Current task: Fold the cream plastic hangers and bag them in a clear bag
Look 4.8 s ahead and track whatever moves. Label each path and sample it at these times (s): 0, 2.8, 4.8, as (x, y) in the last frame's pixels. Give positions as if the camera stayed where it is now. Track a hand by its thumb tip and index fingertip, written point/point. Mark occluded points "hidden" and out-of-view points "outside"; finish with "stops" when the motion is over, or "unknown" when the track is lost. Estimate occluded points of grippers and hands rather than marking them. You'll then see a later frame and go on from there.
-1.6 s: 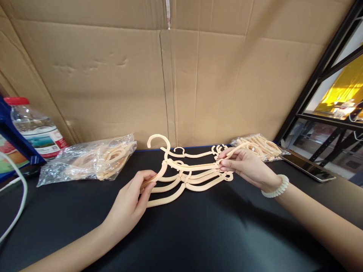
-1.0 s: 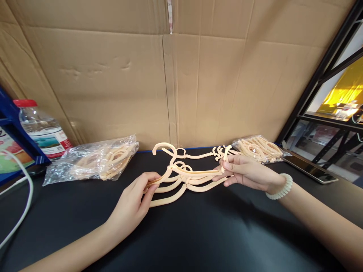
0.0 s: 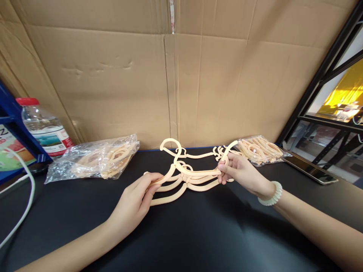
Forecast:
cream plastic folding hanger: (176, 166) (182, 184) (182, 184)
cream hanger end piece: (226, 153) (235, 179) (235, 179)
left hand: (157, 186)/(163, 180) (160, 190)/(166, 186) (171, 165)/(171, 165)

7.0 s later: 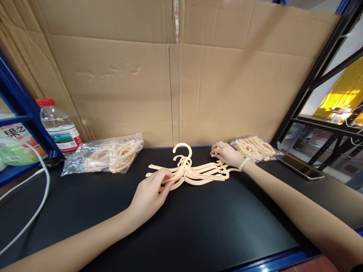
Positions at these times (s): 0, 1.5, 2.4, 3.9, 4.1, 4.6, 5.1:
cream plastic folding hanger: (184, 168) (181, 165) (182, 168) (182, 164) (181, 161) (183, 169) (188, 183)
cream hanger end piece: hidden (223, 147) (227, 160) (225, 156) (226, 153) (229, 169) (231, 175)
left hand: (171, 181)/(171, 181) (170, 179)/(169, 179) (171, 179)/(169, 179) (169, 180)/(170, 180) (168, 179)/(168, 178) (169, 181)/(168, 183) (170, 189)/(173, 195)
right hand: (213, 154)/(211, 156) (219, 160)/(218, 161) (223, 168)/(223, 169) (218, 167)/(223, 166) (219, 163)/(218, 163) (227, 162)/(227, 163) (229, 167)/(227, 171)

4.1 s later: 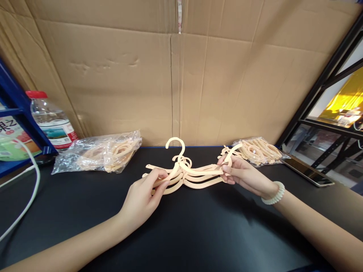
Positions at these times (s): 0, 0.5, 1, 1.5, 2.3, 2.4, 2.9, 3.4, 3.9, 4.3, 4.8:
cream plastic folding hanger: (180, 163) (182, 172) (187, 186) (183, 184) stops
cream hanger end piece: (230, 155) (232, 172) (233, 179) stops
bunch of small cream hanger end pieces: (227, 151) (227, 151) (227, 151) (227, 151) (231, 151) (232, 151) (231, 152) (225, 150) (214, 149) (219, 150) (220, 151)
left hand: (166, 182)/(166, 181) (166, 184)/(165, 186) (167, 193)/(170, 199) (170, 193)/(179, 178) (173, 191)/(180, 174) (173, 191)/(180, 174) (173, 191)/(179, 175) stops
right hand: (222, 166)/(221, 166) (230, 165)/(230, 166) (231, 171)/(229, 174) (214, 178)/(211, 159) (223, 161)/(219, 157) (228, 157)/(225, 156) (225, 150)/(234, 153) (224, 154)/(227, 152) (213, 151)/(214, 148) (221, 150)/(223, 148) (227, 155)/(230, 154)

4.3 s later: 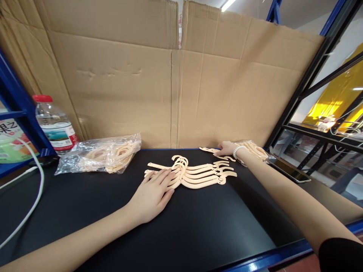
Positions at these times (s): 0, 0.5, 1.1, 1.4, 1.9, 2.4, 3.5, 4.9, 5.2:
cream plastic folding hanger: (181, 181) (181, 181) (181, 181) (183, 177) (188, 165) stops
stack of cream plastic hangers: (183, 172) (183, 172) (183, 172) (184, 169) (188, 159) stops
cream hanger end piece: (226, 175) (226, 175) (228, 173) (229, 172) (228, 161) (229, 162) hidden (225, 161) (225, 161)
left hand: (173, 188)/(177, 175) (173, 189)/(177, 176) (173, 189)/(176, 176) (176, 184)/(177, 170) (182, 171)/(182, 160) (178, 173)/(176, 150) (160, 172)/(165, 165) (161, 173)/(165, 172) (160, 173)/(165, 172)
right hand: (216, 152)/(218, 150) (221, 157)/(224, 156) (203, 163)/(203, 155) (197, 181)/(200, 163) (198, 167)/(201, 154) (200, 168)/(202, 155) (208, 158)/(205, 153) (232, 154)/(227, 156) (225, 148)/(221, 148)

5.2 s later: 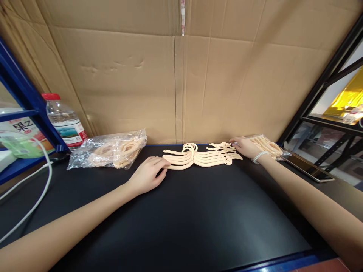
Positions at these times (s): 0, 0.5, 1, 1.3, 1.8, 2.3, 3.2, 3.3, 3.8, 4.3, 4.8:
cream plastic folding hanger: (194, 162) (194, 162) (194, 162) (194, 162) (194, 161) (200, 163) (216, 166) (216, 167) (216, 170) (217, 171) (216, 173)
cream hanger end piece: (233, 157) (233, 157) (233, 157) (233, 157) (233, 157) (249, 175) hidden hidden hidden hidden hidden
cream hanger end piece: hidden (223, 143) (209, 142) (177, 175) (153, 158) (145, 163) (150, 164) (152, 163) (154, 168) (154, 169) (152, 171)
left hand: (165, 169)/(170, 168) (166, 168)/(170, 168) (171, 171)/(173, 155) (187, 181)/(189, 170) (164, 156)/(163, 168) (164, 170)/(154, 164) (162, 171)/(161, 176) (163, 171)/(161, 177) (166, 174)/(164, 179) (167, 176)/(163, 183) (167, 179)/(161, 184)
right hand: (233, 144)/(228, 143) (223, 142)/(226, 142) (215, 139)/(213, 142) (188, 170)/(189, 171) (199, 167)/(202, 167) (206, 170)/(205, 164) (216, 169)/(214, 171) (217, 170)/(215, 172) (217, 172)/(213, 173) stops

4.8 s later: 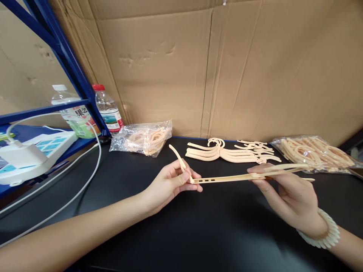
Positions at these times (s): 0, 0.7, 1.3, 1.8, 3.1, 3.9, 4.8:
cream plastic folding hanger: (255, 176) (250, 182) (249, 164) (240, 166) (232, 179) (228, 176) (229, 174)
cream hanger end piece: hidden (306, 187) (312, 195) (311, 195) (292, 177) (287, 173) (283, 164)
cream hanger end piece: (181, 162) (178, 164) (178, 170) (180, 174) (177, 169) (176, 167) (176, 166)
left hand: (197, 174)/(189, 177) (195, 172)/(186, 177) (198, 174)/(190, 180) (208, 230)/(224, 212) (205, 218)/(216, 200) (205, 217)/(216, 198) (203, 215)/(217, 200)
right hand: (257, 179)/(251, 177) (251, 185)/(245, 184) (248, 168)/(249, 167) (240, 169)/(241, 168) (234, 179)/(231, 179) (235, 178)/(226, 175) (245, 163)/(243, 175)

